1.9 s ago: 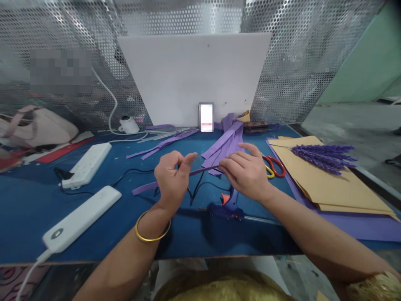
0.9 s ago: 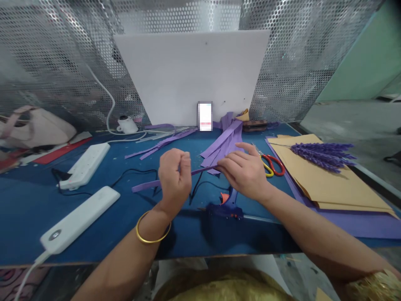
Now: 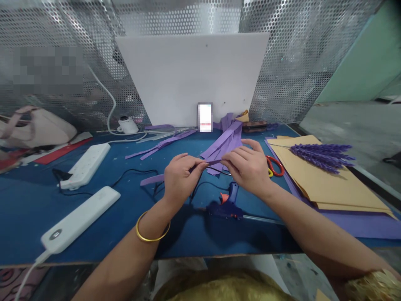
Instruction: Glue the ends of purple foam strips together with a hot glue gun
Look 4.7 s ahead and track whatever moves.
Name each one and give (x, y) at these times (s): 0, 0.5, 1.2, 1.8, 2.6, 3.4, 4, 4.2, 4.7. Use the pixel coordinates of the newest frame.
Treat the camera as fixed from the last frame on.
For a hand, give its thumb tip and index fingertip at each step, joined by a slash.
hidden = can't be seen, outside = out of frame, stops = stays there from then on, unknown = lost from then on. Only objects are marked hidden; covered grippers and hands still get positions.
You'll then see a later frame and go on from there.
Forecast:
purple foam strip: (199, 167) (197, 170) (198, 171) (188, 169) (197, 172) (196, 168) (201, 163) (208, 159) (207, 133)
left hand: (207, 162)/(208, 166) (211, 165)/(212, 168) (210, 164)/(211, 166) (182, 147)/(184, 165) (213, 166)/(213, 168) (208, 163)/(209, 165) (205, 161)/(205, 164) (205, 161)/(205, 163) (157, 138)/(154, 141)
right hand: (223, 158)/(225, 162) (219, 163)/(219, 165) (220, 162)/(220, 166) (223, 158)/(224, 165) (218, 164)/(219, 168) (224, 157)/(226, 162) (230, 152)/(231, 157) (235, 145)/(238, 150) (259, 129)/(258, 134)

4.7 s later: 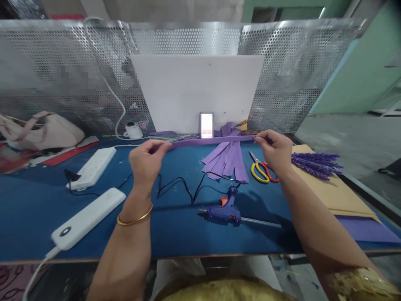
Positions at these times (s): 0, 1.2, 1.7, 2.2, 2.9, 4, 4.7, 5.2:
purple foam strip: (210, 140) (193, 161) (192, 161) (206, 166) (202, 167) (203, 167) (202, 165) (201, 164)
blue hot glue gun: (226, 213) (225, 211) (247, 175) (229, 165) (231, 175) (225, 178) stops
left hand: (165, 144)/(162, 146) (189, 148)/(187, 155) (189, 149)/(188, 155) (209, 162)/(208, 170) (203, 157)/(201, 164) stops
right hand: (255, 138)/(255, 142) (235, 201)/(217, 202) (238, 189)/(235, 186) (215, 177)/(221, 175) (220, 182)/(223, 180) (215, 187)/(226, 188) stops

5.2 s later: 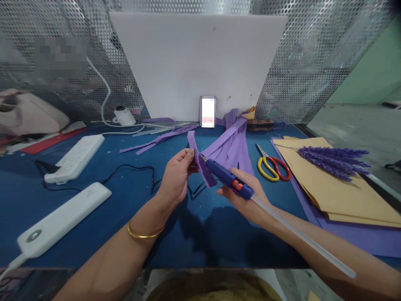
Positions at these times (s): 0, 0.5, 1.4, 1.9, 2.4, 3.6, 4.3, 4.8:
purple foam strip: (199, 159) (197, 157) (193, 155) (191, 154) (190, 156) (202, 179) (132, 125) (162, 132)
blue hot glue gun: (229, 179) (229, 179) (228, 180) (227, 181) (232, 174) (268, 135) (224, 165) (203, 188)
left hand: (200, 149)/(197, 160) (196, 147)/(196, 158) (188, 144)/(189, 154) (186, 142)/(186, 152) (183, 141)/(183, 149) (208, 173)/(206, 175) (155, 126)/(151, 133) (168, 132)/(165, 138)
right hand: (218, 186)/(231, 190) (217, 187)/(234, 190) (217, 189)/(233, 191) (216, 189)/(233, 191) (219, 181)/(231, 183) (258, 136)/(257, 139) (223, 177)/(222, 165) (213, 204)/(207, 185)

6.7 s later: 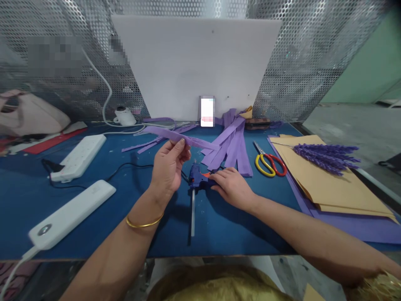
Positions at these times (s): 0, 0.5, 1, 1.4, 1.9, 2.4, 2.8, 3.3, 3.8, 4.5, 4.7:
purple foam strip: (177, 136) (190, 144) (195, 153) (197, 162) (198, 166) (199, 168) stops
blue hot glue gun: (198, 177) (210, 181) stops
left hand: (188, 139)/(184, 144) (206, 151)/(200, 154) (218, 165)/(214, 174) (212, 165)/(208, 159) (215, 166)/(214, 169) (214, 167)/(214, 168) (216, 168)/(216, 168) (216, 168)/(217, 169) stops
right hand: (211, 187)/(209, 181) (229, 165)/(238, 155) (232, 157)/(236, 162) (229, 164)/(233, 168) (230, 160)/(238, 165) (228, 163)/(234, 168) (227, 166)/(233, 170) (226, 168)/(231, 172) stops

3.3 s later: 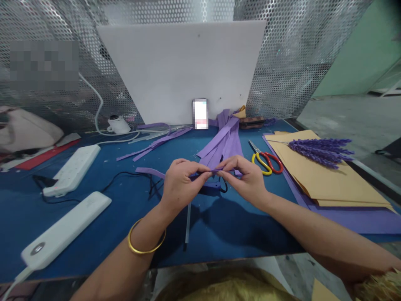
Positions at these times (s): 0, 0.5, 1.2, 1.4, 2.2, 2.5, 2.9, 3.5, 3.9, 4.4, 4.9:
left hand: (210, 172)/(211, 172) (212, 171)/(212, 172) (212, 170)/(211, 174) (211, 169)/(212, 174) (206, 166)/(207, 170) (204, 164)/(205, 168) (205, 167)/(207, 165) (213, 175)/(215, 177) (206, 170)/(209, 172) (205, 168)/(207, 169) (211, 172)/(211, 172)
right hand: (220, 171)/(225, 175) (220, 172)/(222, 175) (221, 172)/(222, 176) (221, 171)/(224, 175) (228, 163)/(232, 168) (230, 160)/(234, 165) (232, 156)/(234, 157) (218, 172)/(217, 177) (221, 164)/(222, 171) (227, 159)/(226, 166) (220, 167)/(218, 171)

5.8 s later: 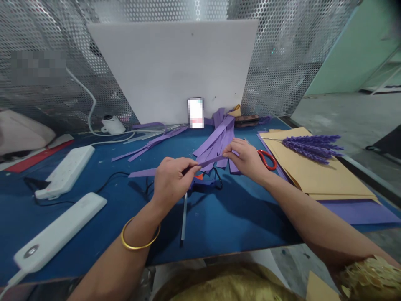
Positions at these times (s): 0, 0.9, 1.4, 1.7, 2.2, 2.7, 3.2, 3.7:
purple foam strip: (191, 167) (185, 170) (186, 169) (189, 171) (192, 170) (210, 150) (211, 139) (188, 148)
left hand: (197, 165)/(200, 167) (201, 167)/(201, 168) (198, 165)/(199, 166) (205, 168)/(205, 170) (203, 167)/(205, 168) (186, 155)/(187, 158) (168, 144)/(165, 148) (205, 161)/(202, 161)
right hand: (224, 152)/(227, 157) (220, 157)/(221, 162) (221, 154)/(218, 153) (219, 161)/(216, 166) (220, 159)/(217, 163) (231, 145)/(232, 150) (242, 136)/(243, 142) (219, 161)/(224, 171)

